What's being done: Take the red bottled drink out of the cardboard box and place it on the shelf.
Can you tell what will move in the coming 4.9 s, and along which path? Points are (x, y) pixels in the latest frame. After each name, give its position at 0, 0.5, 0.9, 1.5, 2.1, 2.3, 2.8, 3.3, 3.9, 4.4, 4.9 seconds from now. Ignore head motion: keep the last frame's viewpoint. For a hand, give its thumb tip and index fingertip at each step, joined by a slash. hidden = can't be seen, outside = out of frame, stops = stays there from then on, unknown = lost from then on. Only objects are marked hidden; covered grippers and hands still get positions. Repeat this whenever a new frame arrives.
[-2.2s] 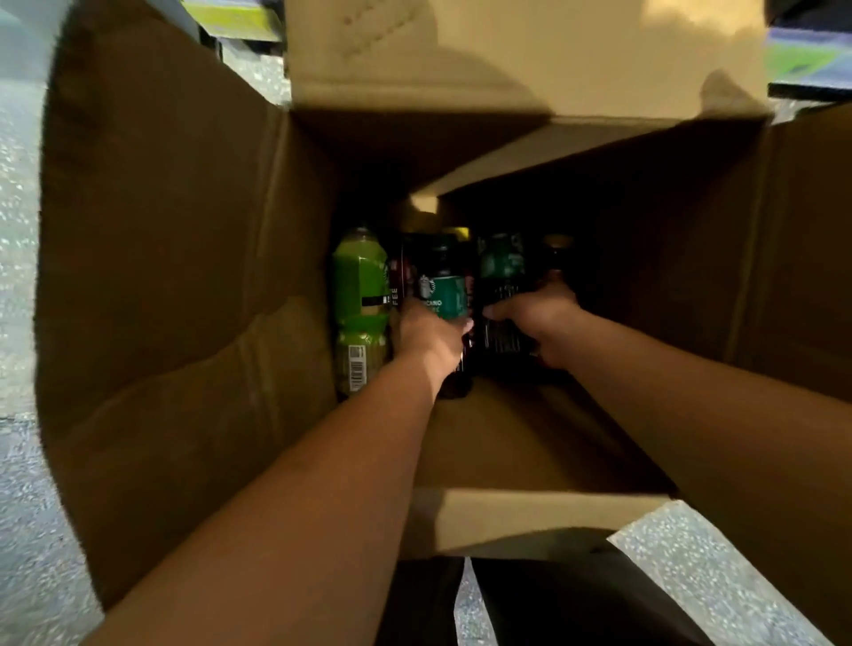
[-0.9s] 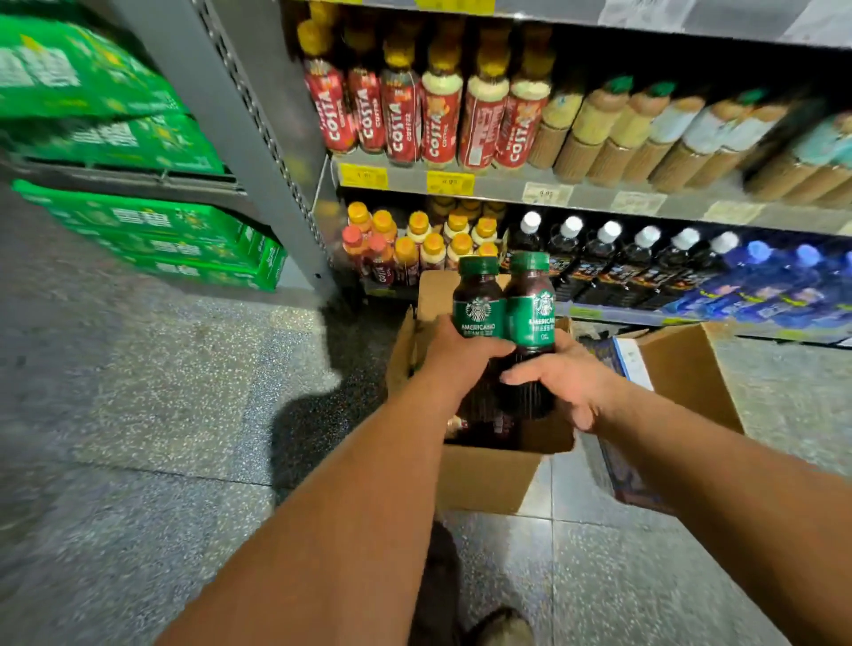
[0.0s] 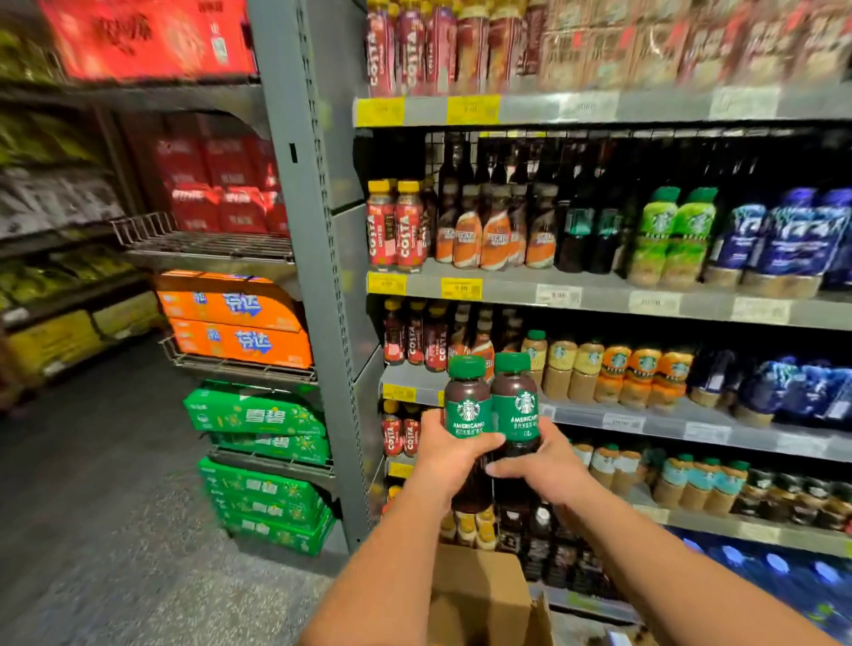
dark Starbucks Americano bottle: (467, 429) (490, 309) (514, 224) (554, 209) (547, 231) stops
dark Starbucks Americano bottle: (514, 425) (534, 306) (551, 225) (587, 207) (579, 225) (578, 228) (571, 229) stops
left hand: (507, 441)/(470, 418) (521, 327)/(488, 306) (539, 246)/(517, 225) (573, 223)/(555, 208) (558, 253)/(539, 238) (554, 256)/(535, 239) (543, 256)/(526, 242) (511, 284)/(503, 276) (497, 381)/(486, 375) (489, 530)/(481, 523) (470, 614)/(463, 614)
right hand: (489, 477)/(505, 430) (504, 356)/(525, 324) (521, 271)/(545, 249) (561, 244)/(580, 225) (560, 261)/(570, 241) (561, 262)/(570, 247) (550, 265)/(568, 259) (560, 289)/(576, 289) (534, 390)/(546, 389) (530, 546)/(538, 544) (509, 624)/(519, 625)

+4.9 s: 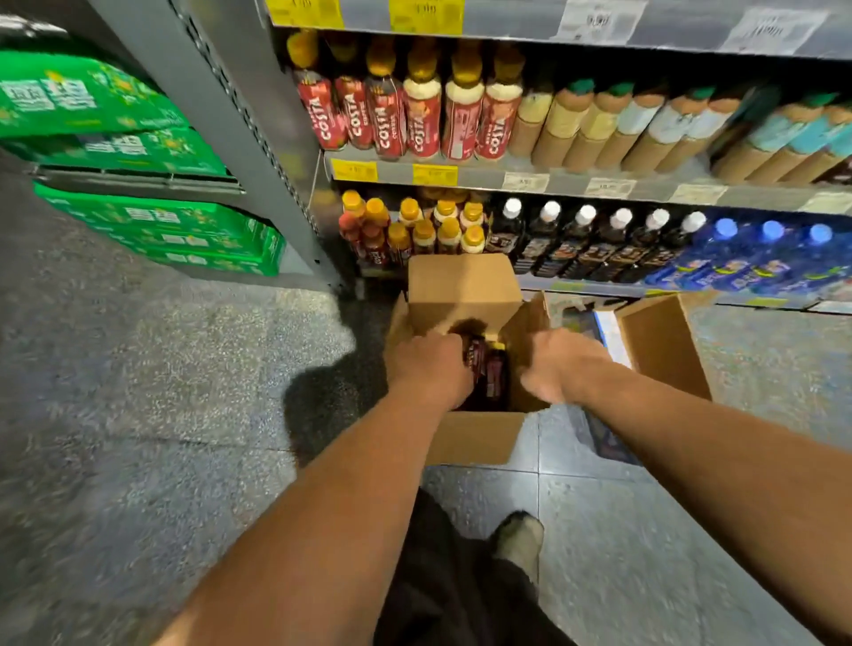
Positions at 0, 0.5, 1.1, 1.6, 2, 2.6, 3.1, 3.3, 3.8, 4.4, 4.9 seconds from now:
dark Starbucks Americano bottle: (414, 367) (414, 367) (414, 369) (422, 372) (436, 374) (450, 333) (471, 294) (509, 273) hidden hidden hidden
light green Starbucks bottle: (442, 368) (442, 368) (443, 368) (444, 373) (458, 374) (480, 339) (518, 299) (571, 284) hidden hidden hidden
left hand: (467, 361)/(458, 360) (437, 374)/(436, 372) (421, 374)/(410, 373) (430, 378)/(411, 375) (446, 378)/(427, 370) (472, 339)/(447, 327) (505, 284)/(483, 281) (565, 287)/(524, 257) unknown
right hand: (519, 365)/(528, 358) (467, 384)/(473, 385) (439, 384)/(452, 378) (439, 392)/(447, 380) (448, 396)/(459, 388) (468, 373)/(473, 354) (495, 349)/(502, 317) (542, 347)/(546, 307) unknown

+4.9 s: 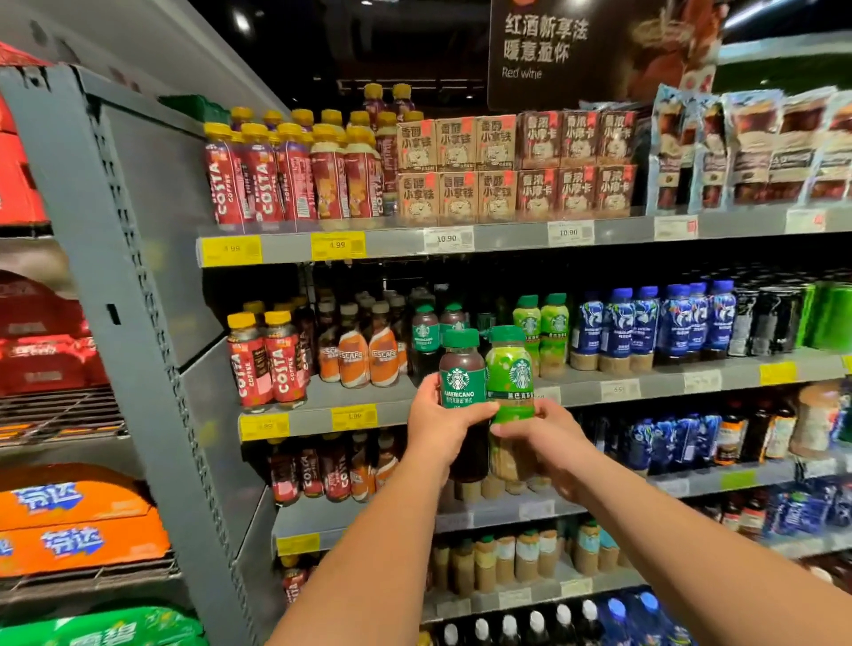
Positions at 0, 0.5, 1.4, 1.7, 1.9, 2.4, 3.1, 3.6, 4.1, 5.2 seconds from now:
dark Starbucks Americano bottle: (463, 402) (509, 350) (498, 338) stops
light green Starbucks bottle: (510, 401) (550, 350) (584, 330) stops
left hand: (499, 408)/(461, 375) (537, 355)/(498, 327) (519, 337)/(482, 324) (516, 341)/(482, 331) (511, 361)/(475, 350) (502, 384)/(487, 372) (444, 622)/(434, 612) outside outside outside
right hand: (488, 430)/(508, 412) (532, 371)/(550, 362) (569, 348)/(579, 346) (572, 346)/(582, 341) (569, 351)/(586, 343) (569, 390)/(577, 386) (485, 614)/(485, 588) outside outside outside

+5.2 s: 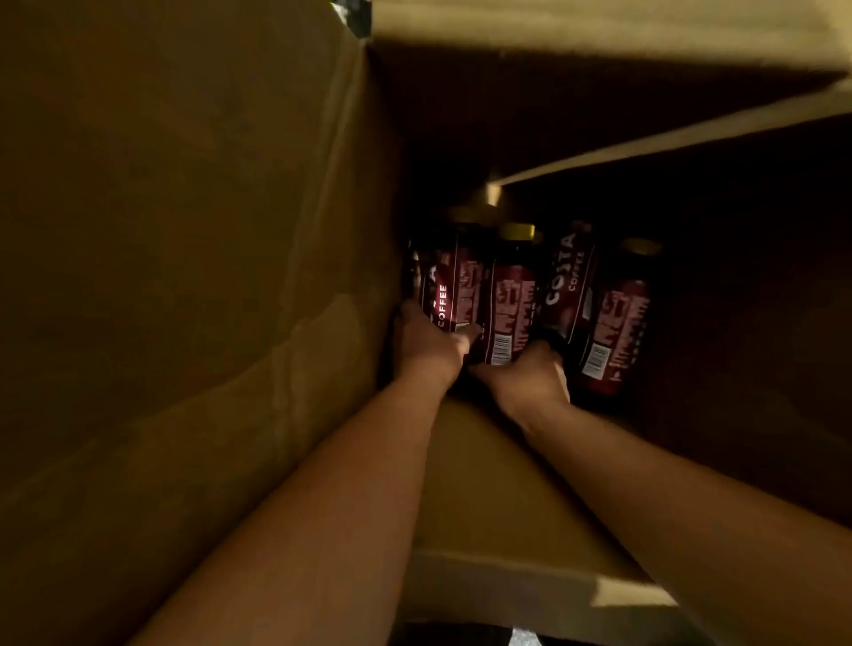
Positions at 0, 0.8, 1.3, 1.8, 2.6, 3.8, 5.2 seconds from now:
red and purple Costa coffee bottle: (455, 293) (495, 325) hidden hidden hidden hidden hidden
red Costa coffee bottle with yellow cap: (510, 304) (638, 350) hidden hidden hidden hidden hidden
left hand: (478, 328)/(428, 303) (548, 317)/(462, 304) unknown
right hand: (465, 361)/(509, 349) (569, 402)/(624, 361) unknown

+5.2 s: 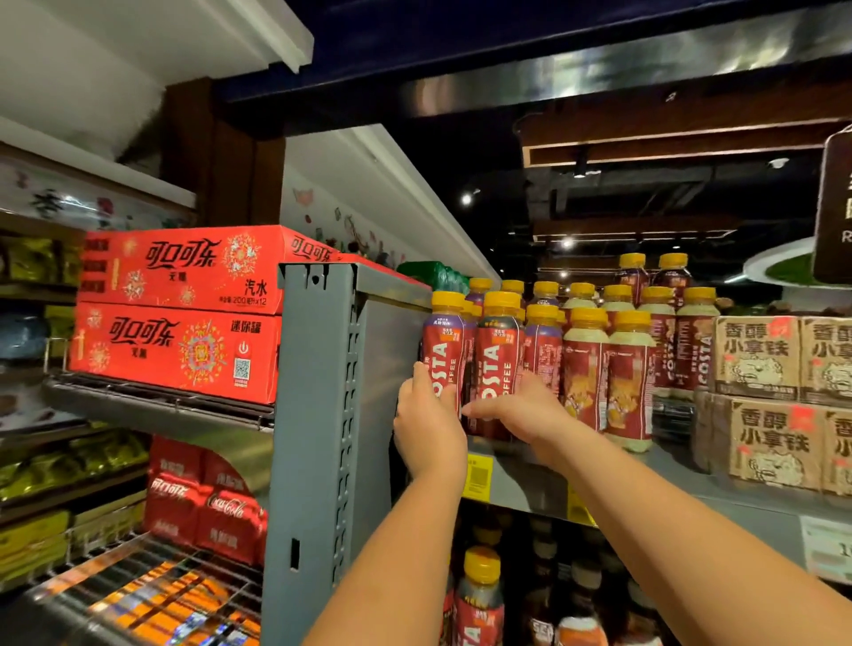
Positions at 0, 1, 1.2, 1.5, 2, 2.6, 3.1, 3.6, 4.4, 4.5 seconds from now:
red Costa coffee bottle with yellow cap: (495, 365) (519, 460) (543, 558) outside outside (530, 644) outside stops
left hand: (446, 378)/(422, 362) (441, 427)/(486, 472) (455, 518)/(496, 559) (488, 631)/outside (494, 617)/outside (491, 640)/outside outside outside unknown
right hand: (458, 412)/(477, 384) (470, 533)/(489, 478) (494, 640)/(515, 581) outside outside outside outside outside unknown

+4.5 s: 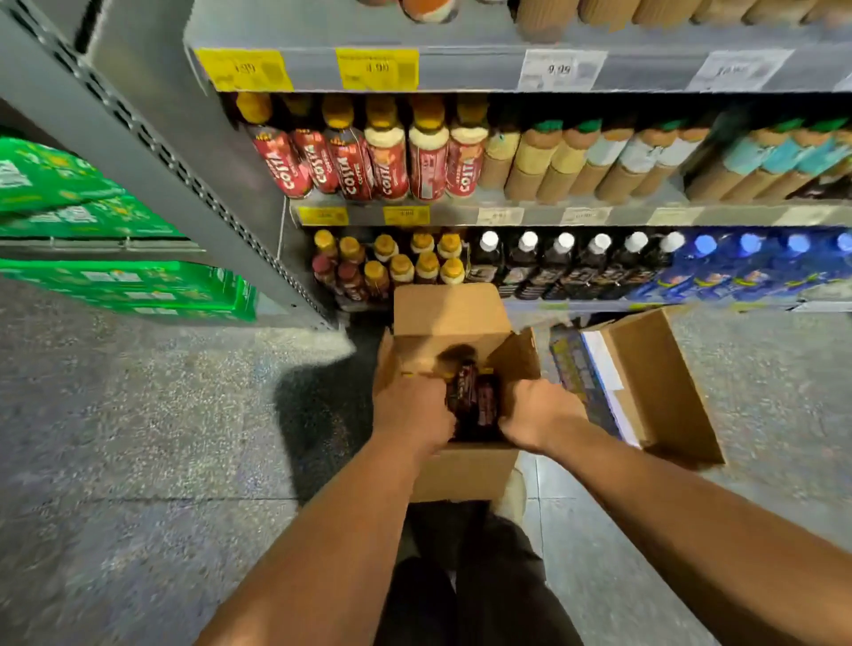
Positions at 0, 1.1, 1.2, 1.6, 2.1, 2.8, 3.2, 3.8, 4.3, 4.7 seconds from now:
red Costa coffee bottle with yellow cap: (465, 389) (464, 388) (465, 388) (453, 385) (453, 371) (448, 370) (392, 341) (220, 257) (155, 32) outside
red Costa coffee bottle with yellow cap: (487, 400) (484, 403) (484, 403) (474, 403) (479, 377) (506, 367) (468, 337) (360, 229) outside outside
left hand: (448, 405)/(443, 399) (470, 396)/(461, 391) (473, 398)/(462, 394) (461, 405)/(449, 401) (452, 373)/(445, 371) (464, 419)/(458, 384) (413, 404)/(402, 362) (280, 372)/(242, 280) (211, 125)/(183, 60) outside
right hand: (504, 413)/(508, 407) (470, 414)/(481, 411) (472, 419)/(485, 413) (462, 424)/(466, 410) (476, 407)/(462, 387) (476, 396)/(478, 359) (444, 375)/(446, 334) (321, 302)/(335, 225) (253, 92)/(272, 15) outside

